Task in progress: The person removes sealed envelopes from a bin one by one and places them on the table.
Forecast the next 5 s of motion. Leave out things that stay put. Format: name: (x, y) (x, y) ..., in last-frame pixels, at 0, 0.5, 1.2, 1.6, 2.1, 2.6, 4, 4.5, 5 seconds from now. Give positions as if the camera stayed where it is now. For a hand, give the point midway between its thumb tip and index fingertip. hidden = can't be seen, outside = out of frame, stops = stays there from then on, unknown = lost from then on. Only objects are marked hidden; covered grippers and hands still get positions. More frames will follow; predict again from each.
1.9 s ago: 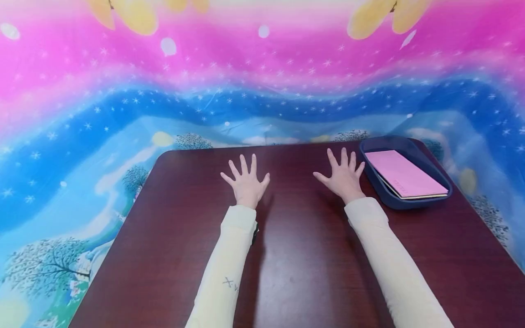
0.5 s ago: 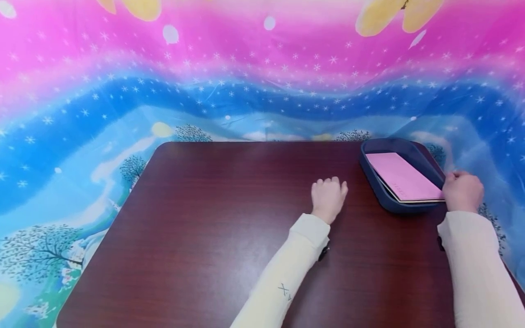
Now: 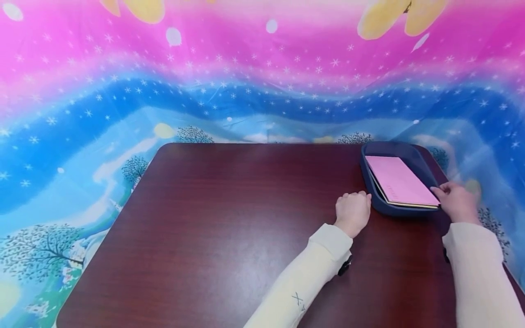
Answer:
dark blue plastic bin: (402, 179) (388, 185) (365, 191) (342, 192) (311, 191) (295, 191) (287, 190) stops
pink envelope: (400, 180) (387, 187) (364, 193) (341, 193) (310, 192) (294, 192) (284, 192) (293, 174) (339, 159)
left hand: (371, 199) (362, 200) (337, 210) (314, 210) (285, 201) (268, 191) (259, 184) stops
right hand: (442, 191) (428, 200) (401, 211) (376, 211) (344, 207) (327, 208) (305, 212) (325, 192) (362, 180)

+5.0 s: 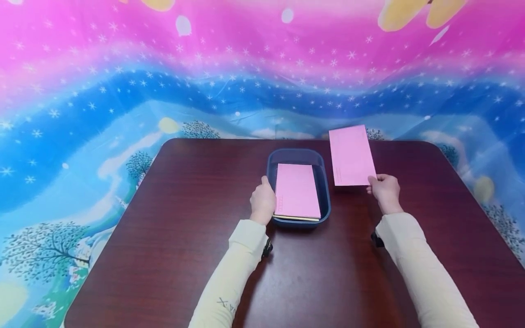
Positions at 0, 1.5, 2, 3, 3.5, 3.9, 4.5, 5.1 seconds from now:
pink envelope: (352, 156) (339, 165) stops
pink envelope: (296, 190) (296, 190) (296, 190) (297, 188) (297, 188) (303, 174) (355, 156) (385, 168)
right hand: (376, 177) (361, 186) (360, 186) (318, 212) (321, 212) (331, 197) (384, 181) (409, 193)

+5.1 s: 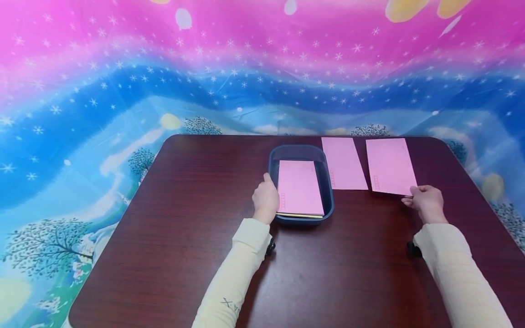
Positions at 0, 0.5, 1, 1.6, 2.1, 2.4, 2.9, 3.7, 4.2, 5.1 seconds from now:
right hand: (415, 191) (409, 193) (412, 188) (410, 188) (409, 186) (409, 186) (407, 174) (321, 190) (319, 197) (319, 195)

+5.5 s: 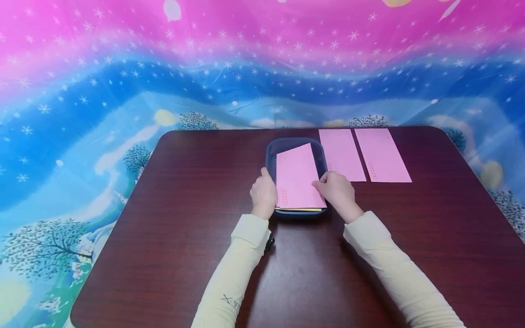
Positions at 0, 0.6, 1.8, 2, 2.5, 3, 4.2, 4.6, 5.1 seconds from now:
pink envelope: (299, 176) (321, 185) (371, 215) (369, 223) (362, 227) stops
right hand: (320, 186) (342, 188) (397, 223) (395, 229) (388, 238) (386, 237) (387, 237) (386, 234) (363, 205)

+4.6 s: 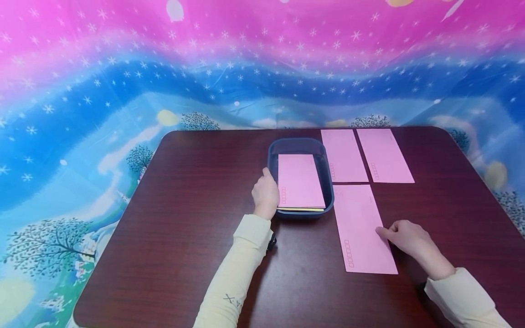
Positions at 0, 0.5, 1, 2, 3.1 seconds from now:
pink envelope: (299, 180) (299, 180) (299, 180) (306, 179) (382, 189)
right hand: (389, 235) (365, 205) (329, 193) (331, 192) (421, 206)

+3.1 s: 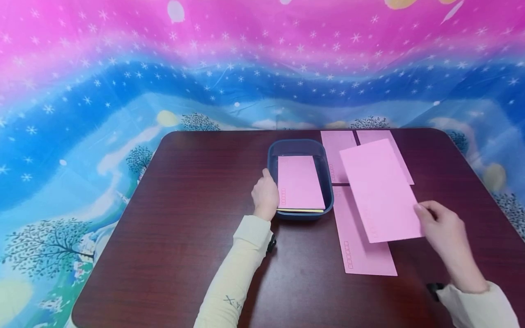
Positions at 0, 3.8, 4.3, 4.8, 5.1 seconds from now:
pink envelope: (381, 190) hidden hidden (417, 231) (417, 231)

